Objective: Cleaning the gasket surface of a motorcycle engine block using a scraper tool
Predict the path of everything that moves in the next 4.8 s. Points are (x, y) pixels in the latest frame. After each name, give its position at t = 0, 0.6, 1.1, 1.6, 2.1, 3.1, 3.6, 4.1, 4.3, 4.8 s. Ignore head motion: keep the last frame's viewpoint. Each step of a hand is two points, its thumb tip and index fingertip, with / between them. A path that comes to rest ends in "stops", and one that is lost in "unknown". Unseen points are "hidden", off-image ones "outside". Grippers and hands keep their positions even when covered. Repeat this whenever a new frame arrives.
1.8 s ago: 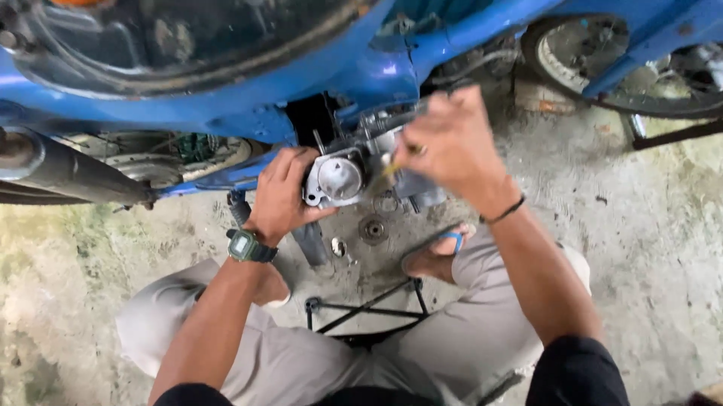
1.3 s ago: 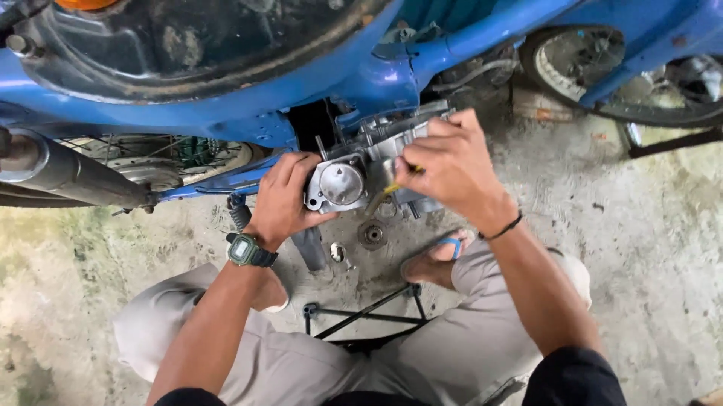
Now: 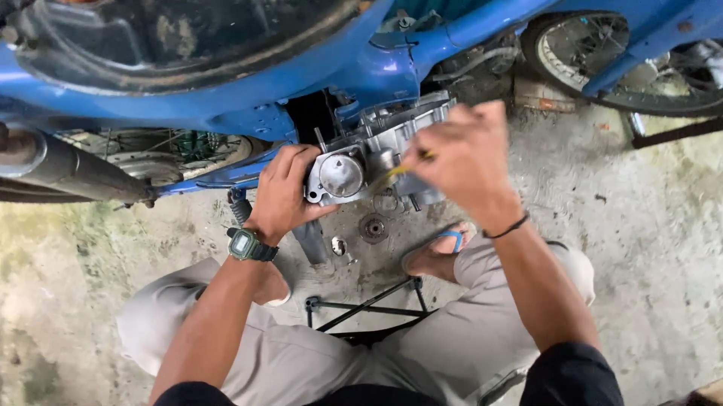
yellow-handled scraper brush: (400, 169) (410, 162) (406, 172) (422, 161) (428, 157) (427, 161) (417, 173) (421, 163) (427, 156) (413, 171)
right hand: (408, 145)/(424, 157) (424, 138)/(440, 151) (414, 149)/(433, 164) (425, 158)/(435, 171) (435, 164)/(445, 168) (433, 156)/(445, 165) (422, 170)/(433, 171) (430, 159)/(436, 157) (433, 151)/(442, 151) (419, 169)/(426, 165)

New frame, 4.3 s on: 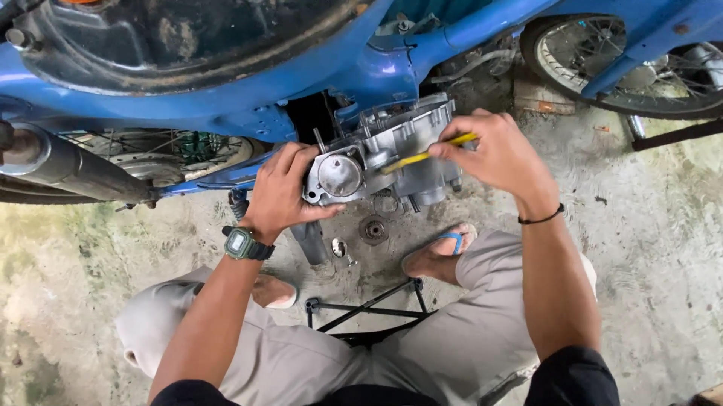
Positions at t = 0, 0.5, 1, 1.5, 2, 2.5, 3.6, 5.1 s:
yellow-handled scraper brush: (424, 156) (410, 171) (416, 167) (423, 152) (412, 161) (409, 166) (419, 159) (415, 163)
right hand: (430, 151)/(439, 151) (416, 168)/(423, 165) (425, 165)/(433, 163) (430, 160)/(436, 149) (429, 158)/(439, 165) (425, 143)/(443, 162) (433, 137)/(450, 147) (427, 139)/(442, 148)

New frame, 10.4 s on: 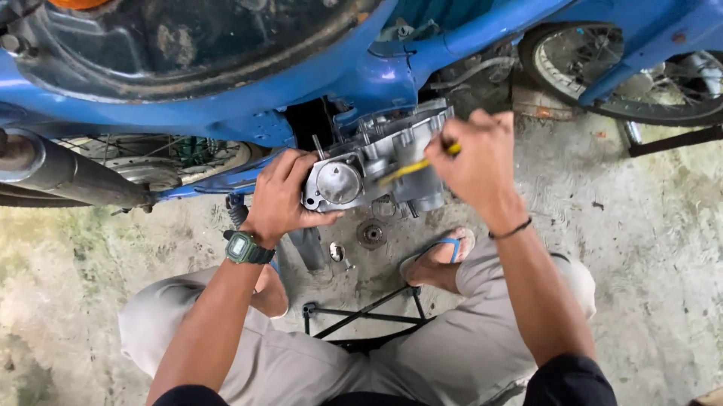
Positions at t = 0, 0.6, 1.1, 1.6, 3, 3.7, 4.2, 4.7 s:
yellow-handled scraper brush: (418, 166) (415, 170) (415, 171) (409, 181) (421, 170) (408, 187) (414, 175) (420, 165)
left hand: (343, 211)/(318, 163) (344, 209)/(319, 162) (343, 210)/(319, 163) (343, 210)/(319, 163) (284, 165)/(299, 133) (281, 146)/(293, 139) (326, 215)/(316, 156) (340, 208)/(315, 158)
right hand: (431, 140)/(448, 154) (431, 146)/(448, 155) (429, 151)/(442, 155) (424, 153)/(440, 165) (439, 148)/(454, 159) (423, 161)/(438, 173) (431, 156)/(443, 164) (438, 145)/(448, 154)

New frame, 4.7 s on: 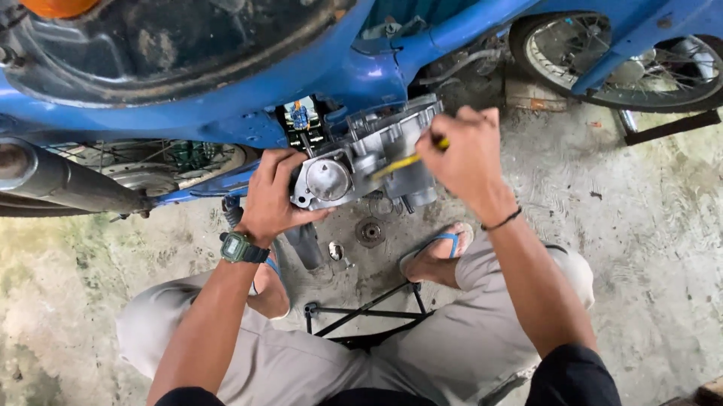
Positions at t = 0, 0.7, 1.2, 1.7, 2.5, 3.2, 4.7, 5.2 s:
yellow-handled scraper brush: (408, 160) (406, 187) (392, 179) (395, 196) stops
left hand: (331, 206)/(304, 158) (338, 218)/(304, 154) (349, 212)/(307, 164) (349, 212)/(308, 170) (350, 206)/(309, 165) stops
right hand: (425, 140)/(435, 148) (419, 200)/(425, 204) (412, 224)/(408, 183) (420, 246)/(411, 203) (413, 238)/(411, 202) (411, 242)/(410, 203) (400, 227)/(401, 194) (403, 229)/(404, 200)

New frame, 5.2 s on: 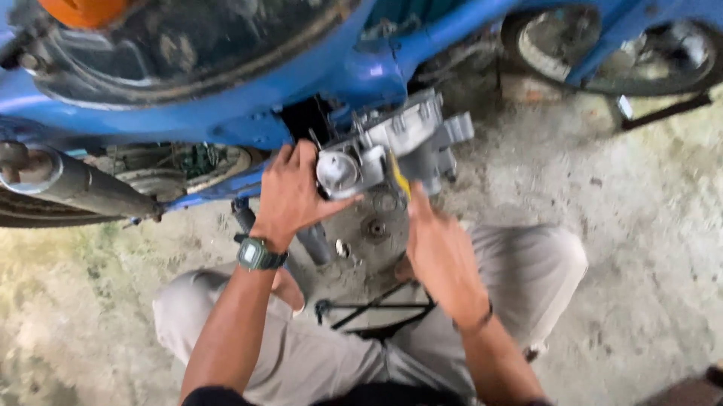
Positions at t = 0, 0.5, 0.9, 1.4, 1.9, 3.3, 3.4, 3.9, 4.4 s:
yellow-handled scraper brush: (401, 179) (396, 173) (391, 170) (394, 191) (380, 189) (383, 199) (382, 184) (383, 172) (402, 190)
left hand: (360, 195)/(312, 163) (359, 195)/(313, 165) (361, 193)/(313, 164) (360, 195)/(312, 165) (360, 194)/(313, 163) (364, 187)/(317, 142) (365, 187)/(325, 139) (365, 185)/(336, 144) (364, 183)/(334, 141)
right hand: (412, 215)/(411, 187) (411, 207)/(408, 179) (407, 206)/(405, 176) (411, 229)/(409, 199) (398, 221)/(390, 191) (401, 233)/(396, 202) (394, 215)/(392, 184) (397, 203)/(392, 171) (417, 222)/(416, 192)

